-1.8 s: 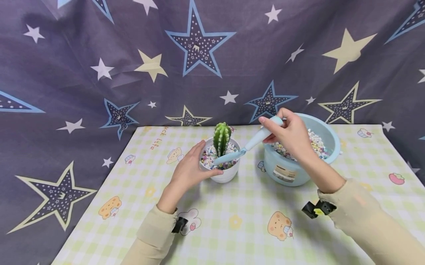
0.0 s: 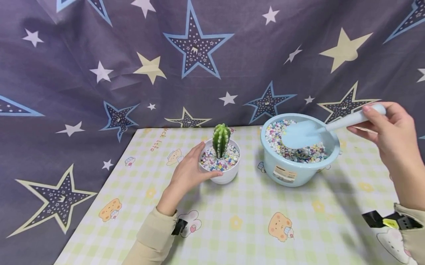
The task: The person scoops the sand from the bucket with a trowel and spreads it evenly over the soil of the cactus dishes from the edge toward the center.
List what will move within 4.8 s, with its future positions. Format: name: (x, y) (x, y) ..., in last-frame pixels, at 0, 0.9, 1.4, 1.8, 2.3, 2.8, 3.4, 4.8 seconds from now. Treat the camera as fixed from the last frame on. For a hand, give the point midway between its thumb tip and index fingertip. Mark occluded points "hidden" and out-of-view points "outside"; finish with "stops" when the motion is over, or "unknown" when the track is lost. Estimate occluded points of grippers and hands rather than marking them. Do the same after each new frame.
light blue plastic trowel: (327, 128) (320, 135) (321, 140) (324, 139) (327, 140) (332, 138) (322, 137) (271, 151)
right hand: (356, 108) (334, 120) (339, 125) (343, 127) (347, 129) (356, 130) (345, 128) (293, 138)

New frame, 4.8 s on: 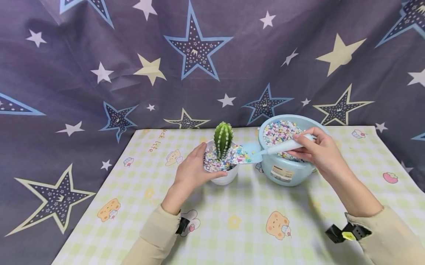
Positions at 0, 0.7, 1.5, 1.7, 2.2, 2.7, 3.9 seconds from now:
light blue plastic trowel: (269, 151) (261, 151) (254, 152) (254, 152) (252, 151) (250, 151) (259, 148)
right hand: (290, 138) (278, 136) (269, 134) (268, 134) (267, 132) (265, 131) (274, 124)

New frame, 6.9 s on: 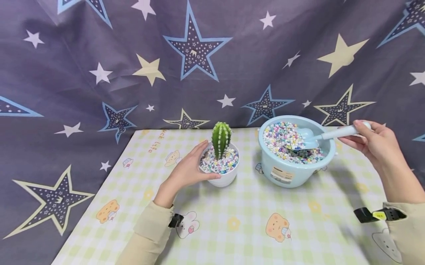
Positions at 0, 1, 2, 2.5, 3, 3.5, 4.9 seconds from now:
light blue plastic trowel: (323, 136) (317, 134) (280, 138) (268, 144) (261, 148) (257, 150) (255, 151)
right hand: (346, 123) (341, 122) (304, 124) (287, 127) (276, 129) (271, 130) (271, 129)

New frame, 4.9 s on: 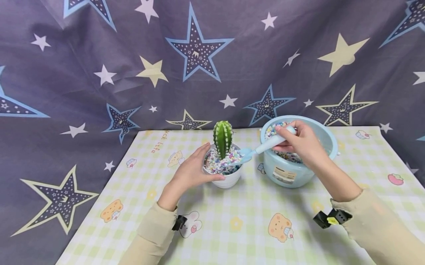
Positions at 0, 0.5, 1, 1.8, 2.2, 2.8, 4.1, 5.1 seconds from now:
light blue plastic trowel: (257, 151) (255, 152) (252, 152) (245, 150) (252, 149) (263, 145) (321, 140) (323, 137)
right hand: (273, 129) (270, 130) (266, 131) (261, 128) (267, 125) (281, 120) (336, 127) (345, 130)

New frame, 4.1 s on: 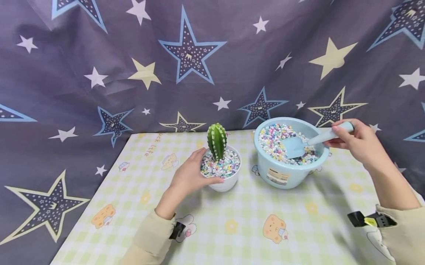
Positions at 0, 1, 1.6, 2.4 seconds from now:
light blue plastic trowel: (313, 141) (315, 139) (271, 148) hidden
right hand: (327, 128) (335, 131) (293, 135) unknown

